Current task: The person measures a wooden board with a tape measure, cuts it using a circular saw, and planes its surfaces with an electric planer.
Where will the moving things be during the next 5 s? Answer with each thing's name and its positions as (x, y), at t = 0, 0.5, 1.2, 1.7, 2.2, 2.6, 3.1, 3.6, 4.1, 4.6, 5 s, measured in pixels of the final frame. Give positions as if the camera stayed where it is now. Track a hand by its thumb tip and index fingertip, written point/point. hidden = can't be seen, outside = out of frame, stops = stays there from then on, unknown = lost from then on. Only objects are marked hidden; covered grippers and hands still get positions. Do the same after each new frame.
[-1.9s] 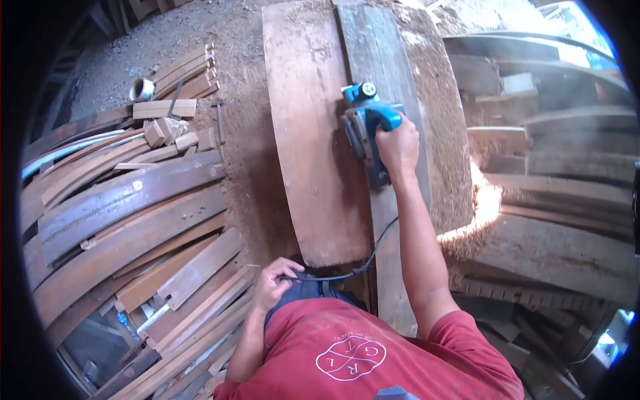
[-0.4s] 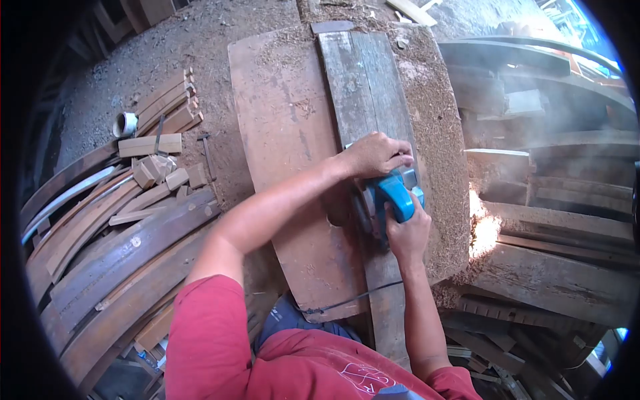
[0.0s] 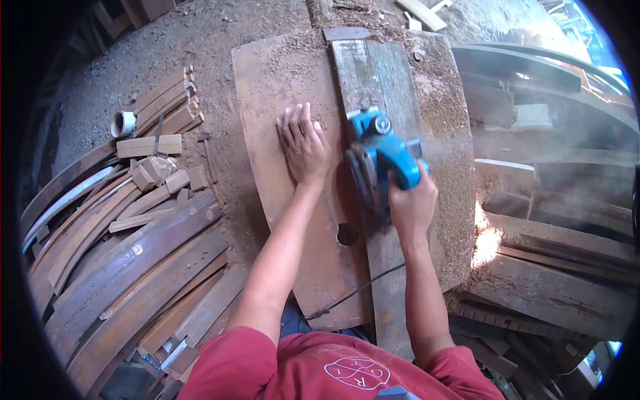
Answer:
teal electric planer: (381, 165) (381, 81) (385, 48) (425, 199) (429, 232) (430, 256) (415, 369) (427, 315) (427, 217) (412, 363) (410, 347)
black power cord: (345, 298) (345, 298) (345, 298) (345, 298) (345, 298) (345, 298) (376, 386) (366, 350) (352, 309) (351, 377) (376, 370)
left hand: (316, 122)/(305, 107) (325, 121)/(308, 107) (350, 129)/(318, 104) (351, 131)/(322, 101) unknown
right hand: (394, 172)/(405, 160) (397, 71)/(404, 71) (398, 36)/(407, 38) (437, 214)/(446, 205) unknown

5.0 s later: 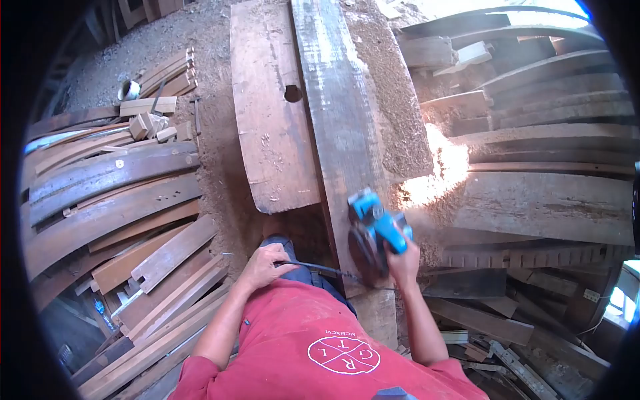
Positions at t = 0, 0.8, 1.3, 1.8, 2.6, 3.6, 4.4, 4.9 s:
teal electric planer: (376, 234) (339, 68) (368, 292) (353, 199) (331, 160) (308, 102) (322, 13) (345, 167)
black power cord: (335, 271) (285, 156) (322, 313) (321, 268) (288, 218) (299, 215) (268, 78) (308, 219)
left hand: (295, 269)/(289, 265) (234, 214)/(234, 220) (277, 291)/(279, 286) (269, 267)/(269, 264) (229, 239)/(232, 238) (247, 238)/(249, 231) (235, 157)/(241, 155) (240, 225)/(244, 220)
right hand: (385, 242)/(394, 223) (345, 55)/(351, 57) (372, 306)/(383, 288) (362, 207)/(371, 189) (344, 161)/(349, 152) (317, 99)/(325, 88) outside (354, 170)/(365, 160)

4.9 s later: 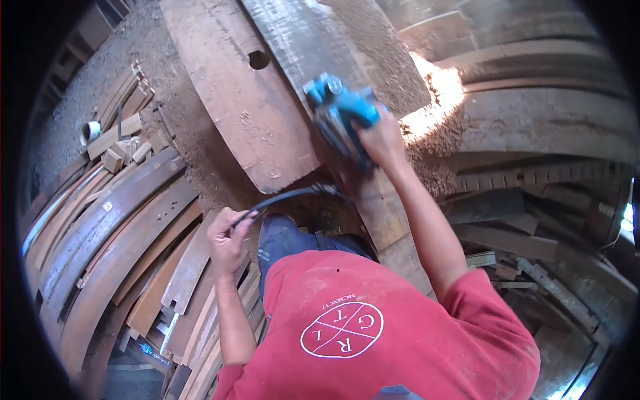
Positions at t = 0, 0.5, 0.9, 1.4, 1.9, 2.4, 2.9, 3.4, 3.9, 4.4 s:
teal electric planer: (342, 120) (403, 238) (345, 94) outside (306, 1) (413, 205) (398, 165) outside (303, 16) (383, 239)
black power cord: (320, 189) (359, 270) (342, 204) (272, 79) (281, 97) (347, 263) (367, 262) (299, 104) (303, 128) (356, 272)
left hand: (250, 221)/(253, 214) (330, 275)/(332, 267) (279, 231)/(278, 219) (213, 141)/(217, 132) (198, 166)/(212, 159) (307, 254)/(318, 261) (328, 259)/(331, 257) (244, 181)/(251, 167) (223, 190)/(240, 192) (308, 251)/(315, 263)
right hand: (353, 120)/(362, 107) (411, 253)/(419, 239) (354, 87)/(361, 78) outside outside (424, 219)/(431, 205) (412, 173)/(420, 162) outside (303, 1)/outside (391, 261)/(400, 238)

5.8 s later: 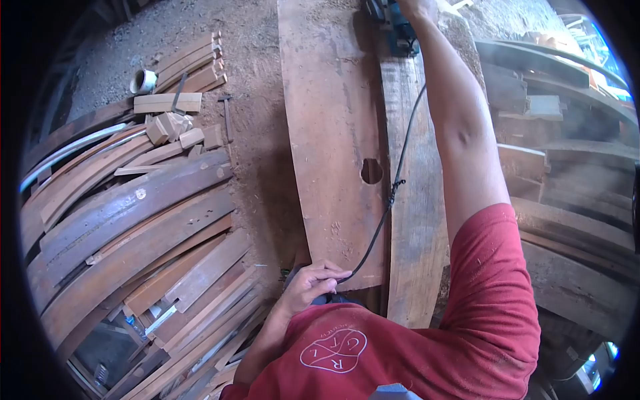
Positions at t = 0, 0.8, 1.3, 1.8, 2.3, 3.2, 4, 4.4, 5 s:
teal electric planer: (394, 22) (424, 352) (407, 388) stops
long weathered wooden board: (415, 175) (415, 175) (415, 175) (415, 175) (409, 193) (384, 267) (420, 275) (402, 287) (392, 298)
black power cord: (394, 192) (375, 361) (390, 394) hidden hidden hidden hidden hidden hidden
left hand: (331, 279)/(344, 273) (349, 352)/(338, 350) (350, 357)/(344, 346) (338, 349)/(335, 340) (345, 350)/(344, 339) (368, 395)/(386, 385) (398, 370)/(397, 342) (421, 363)/(399, 335) (408, 334)/(394, 318)
right hand: outside (420, 327)/(433, 318) (404, 377)/(408, 371) (409, 369)/(419, 365) (415, 326)/(417, 324) outside outside/(417, 393) (388, 382)/(399, 378) (386, 375)/(397, 370)

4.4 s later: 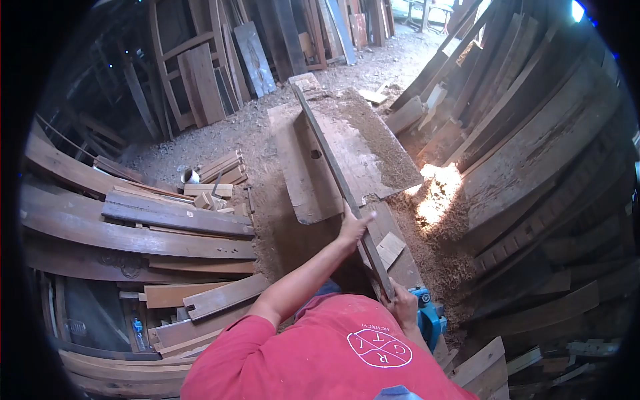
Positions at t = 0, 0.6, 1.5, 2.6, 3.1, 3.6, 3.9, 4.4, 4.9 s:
teal electric planer: (428, 318) (428, 318) (428, 318) (423, 308) (422, 276) (419, 273) (421, 281) (413, 291) (394, 273)
long weathered wooden board: (335, 175) (346, 193) (350, 184) (332, 170) (328, 167) (328, 167) (331, 172) (350, 185) (347, 184)
left hand: (377, 215)/(342, 196) (368, 221)/(340, 196) (378, 222)/(348, 198) (359, 226)/(341, 193) (421, 263)/(418, 246) (401, 278)/(402, 260) (358, 205)/(333, 187) (363, 183)/(340, 169) (363, 183)/(340, 169)
right hand: (381, 293)/(389, 279) (376, 287)/(385, 275) (386, 287)/(395, 274) (421, 319)/(428, 320) (422, 285)/(432, 280) (427, 284)/(430, 276) (423, 294)/(432, 288) (416, 311)/(427, 309) (406, 292)/(413, 272)

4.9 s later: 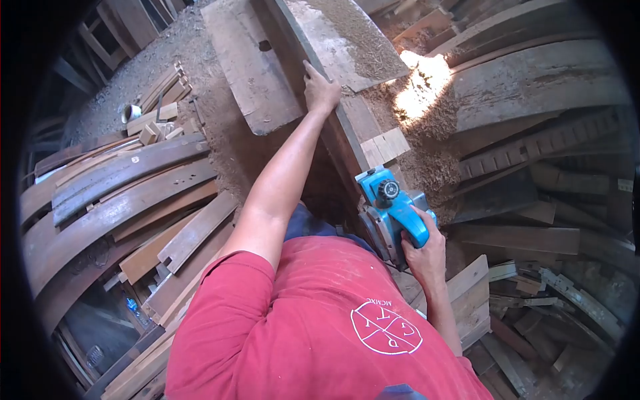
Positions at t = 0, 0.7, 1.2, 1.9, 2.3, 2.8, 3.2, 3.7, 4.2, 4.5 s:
teal electric planer: (392, 215) (369, 156) (343, 121) (330, 102) (320, 84) (292, 32) outside outside outside outside
long weathered wooden board: (312, 80) (316, 90) (316, 94) (305, 93) (295, 72) (297, 62) (282, 25) (288, 24) (293, 24) (299, 25)
black power cord: hidden (386, 233) (386, 233) (383, 197) (357, 162) (400, 146) stops
left hand: (334, 77)/(300, 61) (327, 65)/(305, 62) (314, 105)/(321, 91) (382, 219)/(381, 202) (369, 176)/(347, 173) (363, 154)/(326, 119) (330, 109)/(336, 86) (322, 112)/(333, 86) (316, 108)/(328, 82) (319, 105)/(330, 85)
right hand: (404, 233)/(413, 206) (389, 166)/(392, 141) (363, 115)/(363, 99) (354, 95)/(354, 82) (342, 77)/(342, 65) (311, 22)/(314, 16) outside outside outside outside

